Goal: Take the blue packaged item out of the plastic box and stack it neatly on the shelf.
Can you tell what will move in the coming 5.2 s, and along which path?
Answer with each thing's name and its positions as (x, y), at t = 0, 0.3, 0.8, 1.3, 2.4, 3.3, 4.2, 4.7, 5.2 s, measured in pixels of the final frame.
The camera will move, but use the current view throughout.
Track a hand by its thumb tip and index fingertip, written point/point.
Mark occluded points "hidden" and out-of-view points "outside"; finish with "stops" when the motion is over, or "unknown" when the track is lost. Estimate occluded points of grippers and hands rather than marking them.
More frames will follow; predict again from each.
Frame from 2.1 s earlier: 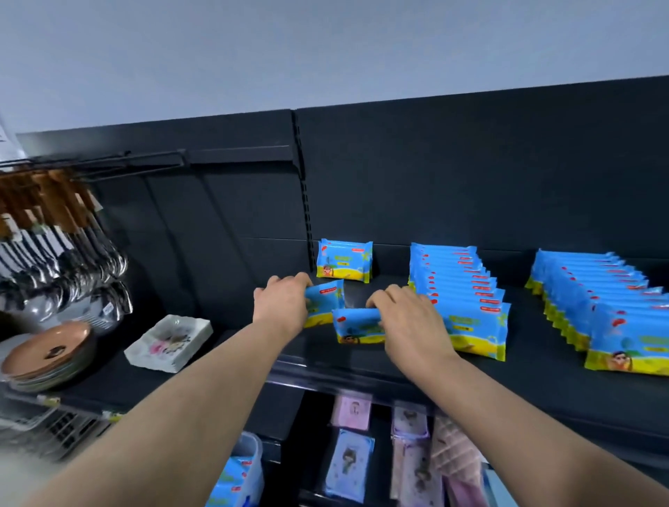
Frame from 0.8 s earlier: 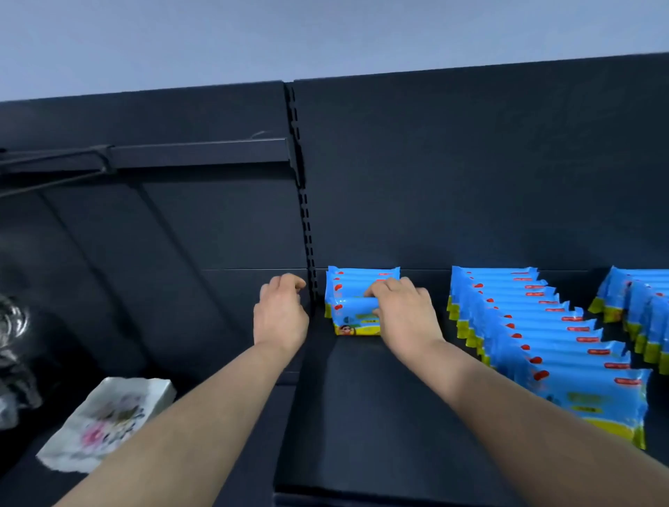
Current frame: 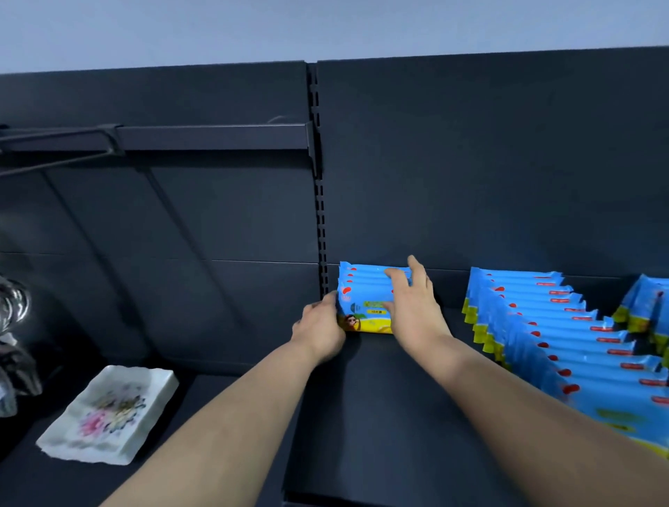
blue and yellow wipes pack: hidden hidden outside outside outside outside outside outside (379, 493)
left hand: (332, 328)/(337, 290) (296, 351)/(312, 322) outside outside outside outside outside outside (327, 497)/(337, 448)
right hand: (392, 299)/(392, 266) (375, 327)/(362, 301) outside outside outside outside outside outside outside

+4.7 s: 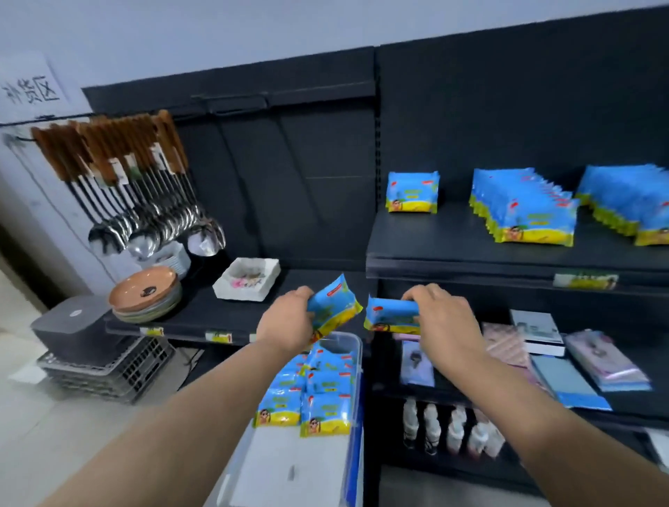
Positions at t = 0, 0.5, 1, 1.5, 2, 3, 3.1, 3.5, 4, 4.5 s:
blue and yellow wipes pack: (332, 306) (414, 221) (426, 205) (421, 193) (410, 185) hidden hidden hidden hidden hidden
blue and yellow wipes pack: (394, 316) (466, 246) (447, 226) (430, 216) (410, 208) (412, 202) stops
blue and yellow wipes pack: (326, 414) (326, 414) (326, 414) (326, 414) (326, 414) (326, 414) (326, 414) (326, 414) (326, 414) (339, 410)
left hand: (310, 309)/(311, 297) (393, 220)/(397, 209) (409, 200)/(414, 190) (410, 187)/(413, 178) (365, 191)/(375, 184) (347, 240)/(355, 225) (332, 270)/(338, 254) (282, 372)/(289, 362) (289, 402)/(289, 387) (321, 404)/(320, 385)
right hand: (428, 331)/(409, 305) (506, 247)/(488, 224) (479, 216)/(462, 197) (450, 206)/(437, 188) (426, 206)/(417, 188) (408, 239)/(398, 225) (396, 259)/(385, 245) (364, 329)/(347, 319) (351, 363)/(333, 356) (363, 380)/(345, 371)

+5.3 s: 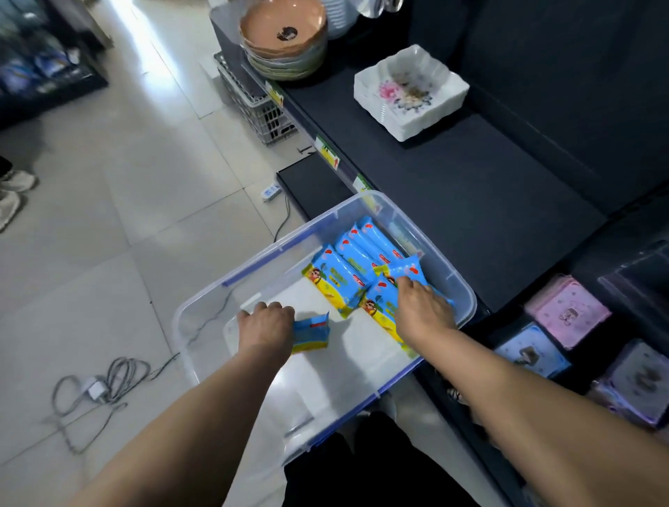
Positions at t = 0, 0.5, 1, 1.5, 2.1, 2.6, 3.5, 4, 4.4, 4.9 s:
blue and yellow wipes pack: (308, 333) (305, 332) (297, 316) (350, 284) outside outside outside hidden hidden hidden
blue and yellow wipes pack: (385, 308) (367, 317) (366, 294) (429, 354) outside outside outside outside outside outside
left hand: (283, 330)/(287, 320) (280, 337)/(281, 330) (274, 309)/(281, 293) (324, 270)/(342, 247) outside outside outside outside outside (585, 240)/(614, 203)
right hand: (407, 307)/(401, 283) (391, 308)/(386, 288) (386, 301)/(379, 280) (460, 395)/(461, 355) outside unknown

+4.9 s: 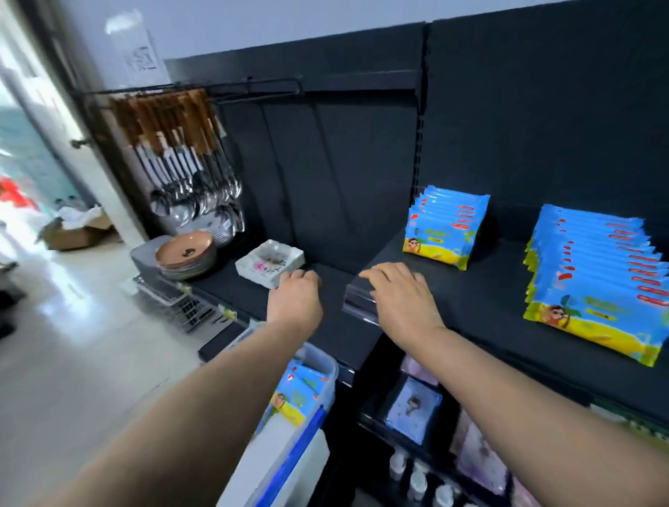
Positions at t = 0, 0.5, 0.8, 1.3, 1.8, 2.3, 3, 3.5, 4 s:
blue and yellow wipes pack: hidden (290, 404) (290, 404) (290, 404) (305, 411) (275, 430) (231, 432) (226, 408) (259, 385)
blue and yellow wipes pack: hidden hidden hidden (300, 376) (300, 376) (300, 376) (292, 397) (264, 370) (292, 406)
left hand: (305, 294)/(316, 279) (212, 403)/(220, 389) (211, 416)/(222, 401) (253, 414)/(265, 395) (283, 401)/(302, 374) (255, 413)/(260, 407) (211, 434)/(209, 428) (205, 412)/(205, 402) (231, 381)/(244, 367)
right hand: (380, 304)/(363, 278) (310, 376)/(295, 357) (300, 399)/(286, 380) (315, 398)/(305, 380) (324, 409)/(323, 392) (310, 376)/(295, 367) (307, 385)/(306, 372) (283, 375)/(280, 351) (328, 432)/(319, 394)

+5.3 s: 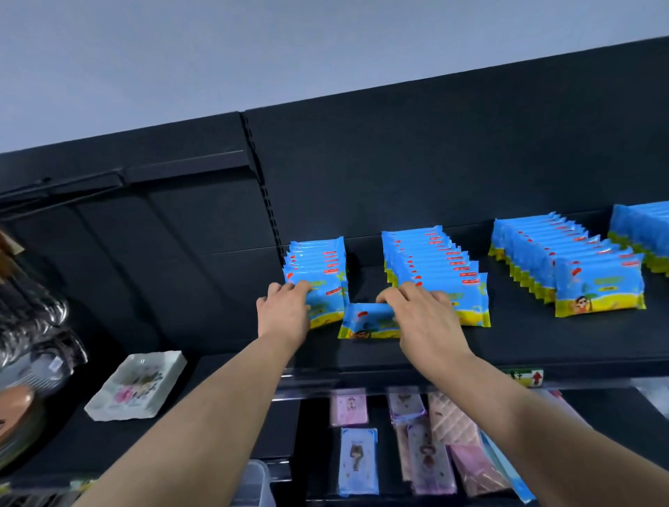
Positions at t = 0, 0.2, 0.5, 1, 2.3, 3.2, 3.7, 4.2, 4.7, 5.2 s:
blue and yellow wipes pack: (322, 300) (320, 291) (317, 284) hidden hidden hidden hidden hidden hidden hidden
blue and yellow wipes pack: (370, 321) (354, 315) (340, 308) (310, 301) (317, 293) (317, 293) hidden hidden hidden hidden
left hand: (304, 301)/(307, 284) (304, 286)/(309, 271) (306, 281)/(296, 256) (268, 326)/(266, 305) (220, 482)/(230, 442) outside outside outside outside outside
right hand: (408, 323)/(379, 294) (387, 317)/(360, 289) (368, 308)/(344, 284) (334, 302)/(312, 278) (332, 425)/(298, 404) outside outside outside outside outside/(175, 498)

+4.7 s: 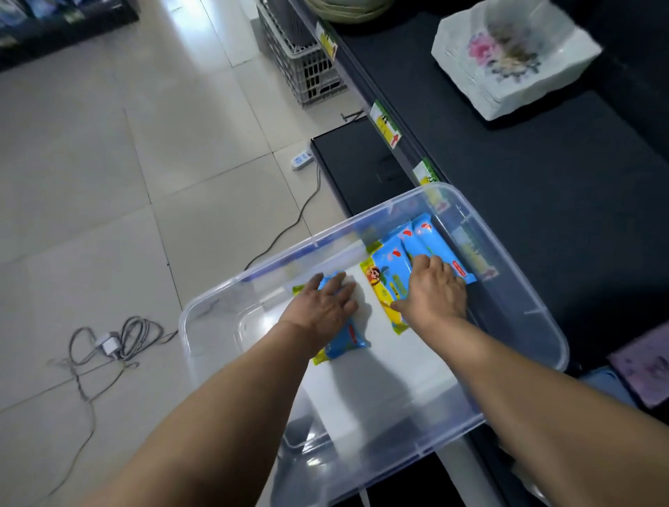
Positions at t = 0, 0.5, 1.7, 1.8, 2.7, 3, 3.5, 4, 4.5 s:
blue and yellow wipes pack: (334, 326) (342, 310) hidden hidden hidden hidden hidden hidden hidden
blue and yellow wipes pack: (391, 282) (429, 273) hidden hidden hidden hidden hidden hidden hidden
left hand: (334, 312)/(348, 299) (314, 300)/(325, 284) unknown
right hand: (394, 297)/(419, 265) (460, 293)/(463, 265) unknown

